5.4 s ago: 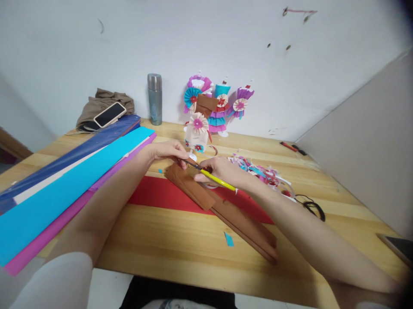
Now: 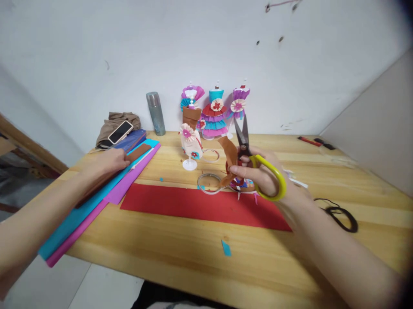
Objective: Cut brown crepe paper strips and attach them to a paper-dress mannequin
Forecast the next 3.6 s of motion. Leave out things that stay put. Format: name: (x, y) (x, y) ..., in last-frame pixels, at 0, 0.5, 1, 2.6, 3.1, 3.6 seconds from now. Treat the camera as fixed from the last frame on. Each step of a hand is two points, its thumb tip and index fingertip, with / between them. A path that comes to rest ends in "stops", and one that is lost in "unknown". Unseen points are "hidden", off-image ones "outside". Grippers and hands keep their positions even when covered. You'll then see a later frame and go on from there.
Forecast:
scissors with yellow and red handles: (250, 160) (239, 159) (230, 172) (256, 171) (236, 205) (215, 194)
brown crepe paper strip: (230, 157) (218, 158) (176, 129) (242, 176) (221, 209) (223, 215)
folded red crepe paper sheet: (203, 206) (203, 206) (203, 206) (203, 206) (203, 206) (194, 206)
left hand: (131, 164)/(123, 167) (215, 174)/(208, 171) (183, 148)/(184, 149) (199, 194)/(199, 195) (182, 193)/(183, 198) (167, 211)/(173, 207)
right hand: (227, 168)/(231, 156) (215, 161)/(221, 160) (211, 183)/(211, 174) (254, 180)/(253, 176) (238, 213)/(234, 213) (218, 189)/(206, 186)

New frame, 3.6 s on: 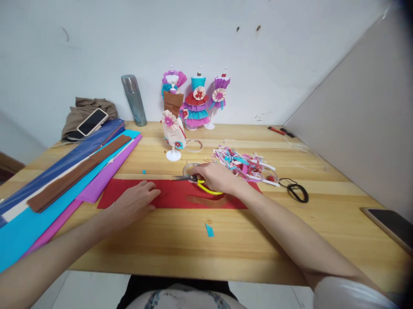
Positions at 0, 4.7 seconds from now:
scissors with yellow and red handles: (199, 182) (224, 153)
folded red crepe paper sheet: (177, 195) (86, 170)
left hand: (151, 204)/(157, 199) (101, 126)/(100, 138)
right hand: (201, 178)/(190, 175) (214, 165)/(211, 158)

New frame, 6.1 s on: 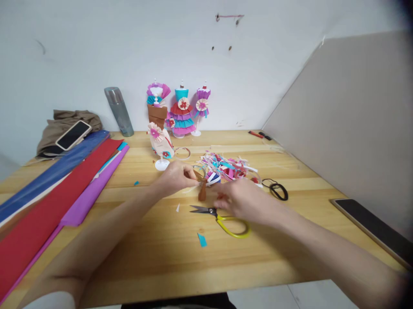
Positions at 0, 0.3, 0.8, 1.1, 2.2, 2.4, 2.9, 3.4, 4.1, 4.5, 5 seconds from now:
brown crepe paper strip: (201, 183) (201, 184) (201, 180) (194, 171) (205, 162) (201, 161) (201, 157) (192, 161) (187, 154) (184, 157) (180, 187)
left hand: (197, 182)/(194, 184) (200, 179)/(197, 181) (198, 175)/(195, 183) (210, 187)/(203, 190) (196, 166)/(192, 175) (194, 160)/(195, 173) (190, 159)/(180, 176) (190, 169)/(183, 173) (174, 161)/(169, 163) (164, 163)/(162, 165) (196, 173)/(192, 187)
right hand: (217, 201)/(211, 199) (199, 179)/(194, 177) (216, 156)/(220, 167) (220, 170)/(217, 172) (199, 149)/(203, 154) (197, 147)/(201, 151) (200, 145)/(205, 147) (192, 156)/(194, 155) (206, 149)/(205, 145) (210, 149)/(209, 145) (197, 171)/(196, 170)

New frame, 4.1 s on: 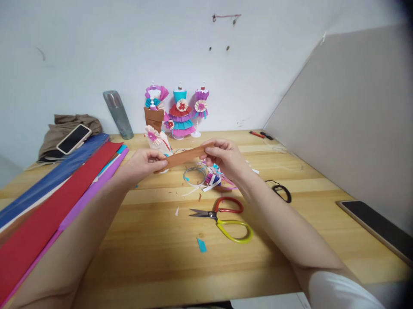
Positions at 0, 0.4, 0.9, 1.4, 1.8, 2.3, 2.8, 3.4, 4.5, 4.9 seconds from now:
brown crepe paper strip: (184, 157) (181, 160) (176, 192) (171, 187) (175, 180) (183, 173) (190, 163) (196, 165) (195, 170) (185, 182)
left hand: (171, 164)/(166, 167) (160, 167)/(159, 169) (192, 177)/(189, 191) (191, 178)/(183, 186) (190, 177)/(178, 182) (187, 173)/(178, 183) (182, 174)/(172, 179) (185, 176)/(176, 187) (166, 195)/(168, 191) (192, 181)/(190, 180)
right hand: (204, 152)/(203, 147) (207, 152)/(206, 147) (194, 175)/(193, 174) (189, 166)/(189, 167) (190, 160)/(199, 166) (197, 154)/(206, 160) (210, 144)/(218, 151) (214, 146)/(222, 151) (208, 149)/(217, 155) (193, 163)/(203, 169)

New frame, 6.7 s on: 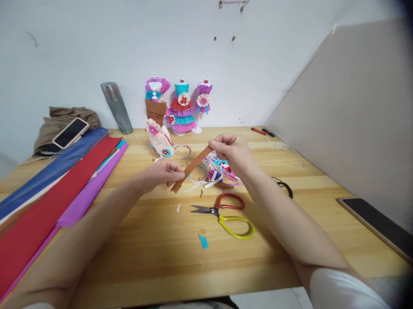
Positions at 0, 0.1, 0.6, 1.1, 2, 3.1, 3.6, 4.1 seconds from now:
brown crepe paper strip: (192, 167) (193, 167) (198, 159) (199, 157) (197, 152) (180, 169) (191, 177) (191, 179)
left hand: (190, 177)/(179, 182) (189, 178)/(179, 184) (188, 177)/(180, 180) (183, 176)/(176, 175) (177, 168)/(172, 171) (189, 169)/(184, 176) (188, 188)/(187, 197) (186, 191)/(188, 198)
right hand: (205, 142)/(213, 149) (208, 139)/(216, 148) (212, 137)/(220, 145) (215, 136)/(222, 144) (217, 133)/(220, 143) (186, 192)/(190, 193) (194, 165)/(199, 168) (192, 170)/(200, 172)

